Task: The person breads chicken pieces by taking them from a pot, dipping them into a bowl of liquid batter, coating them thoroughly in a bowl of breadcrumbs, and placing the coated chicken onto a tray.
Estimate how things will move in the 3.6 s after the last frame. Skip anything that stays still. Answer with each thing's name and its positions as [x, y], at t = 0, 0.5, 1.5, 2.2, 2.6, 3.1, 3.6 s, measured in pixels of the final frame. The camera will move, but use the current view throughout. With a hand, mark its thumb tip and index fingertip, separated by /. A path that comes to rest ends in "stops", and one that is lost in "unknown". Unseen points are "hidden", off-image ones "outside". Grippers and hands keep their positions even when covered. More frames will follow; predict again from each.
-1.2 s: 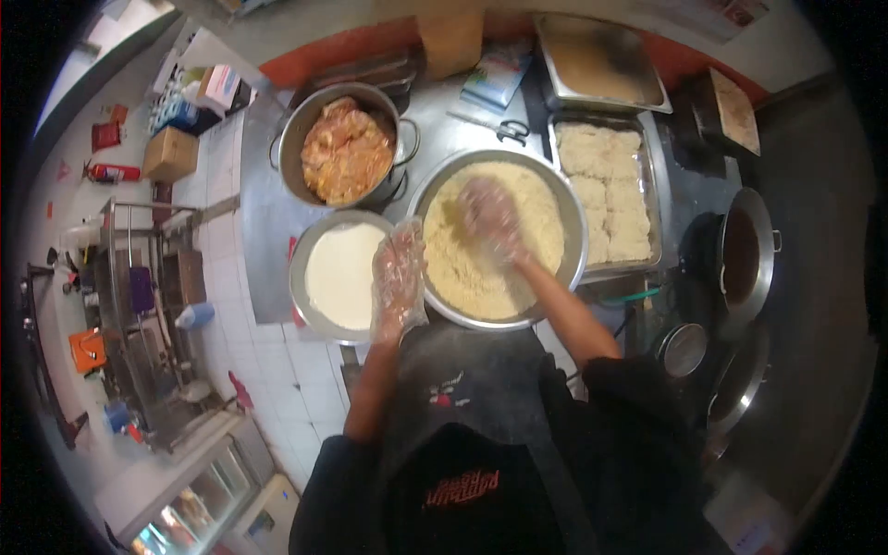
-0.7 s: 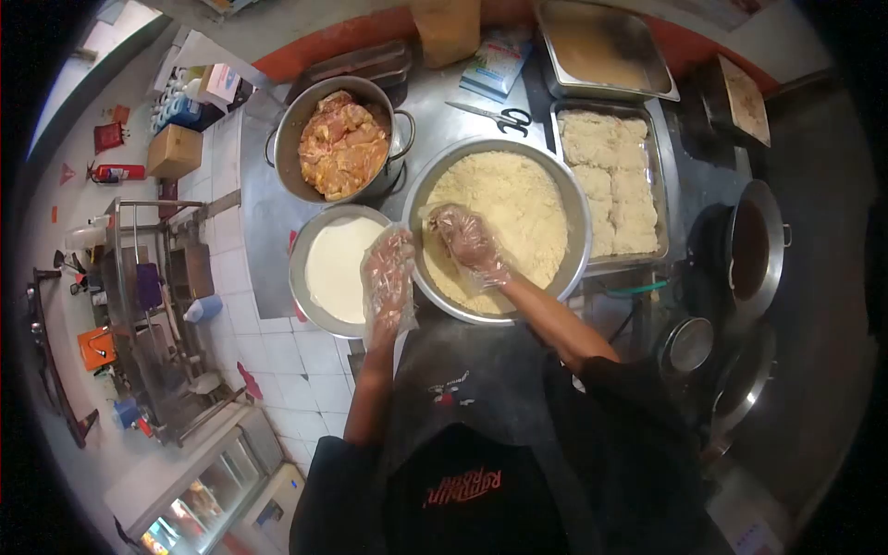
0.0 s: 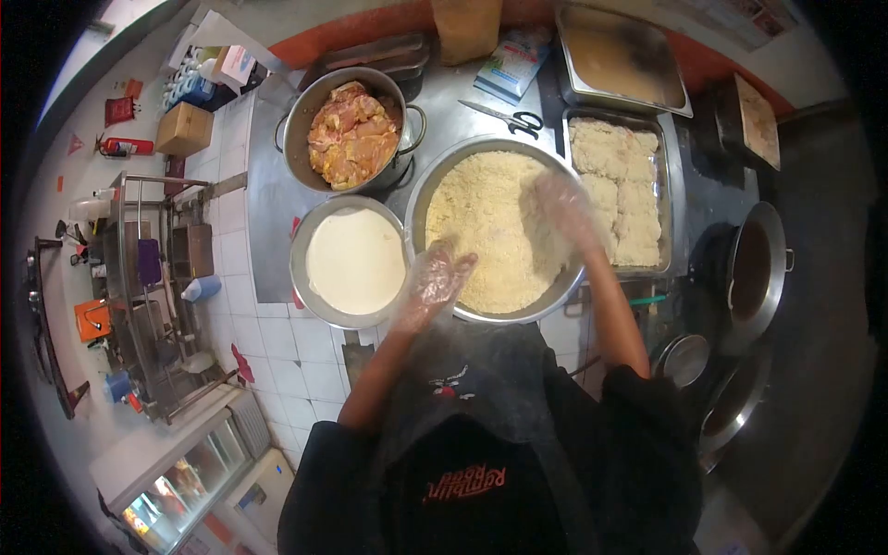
pale yellow breadcrumbs: [493, 230] [499, 230] [490, 227] [503, 222] stops
left hand: [469, 255]/[452, 241] [474, 239]/[459, 231] [465, 253]/[449, 233] [475, 247]/[463, 227] [499, 252]/[481, 228] [486, 250]/[478, 227] [444, 241]/[437, 228]
right hand: [536, 184]/[535, 182] [539, 231]/[535, 221] [514, 161]/[481, 172] [593, 208]/[562, 205] [585, 212]/[562, 215] [529, 227]/[522, 244] [451, 181]/[451, 167]

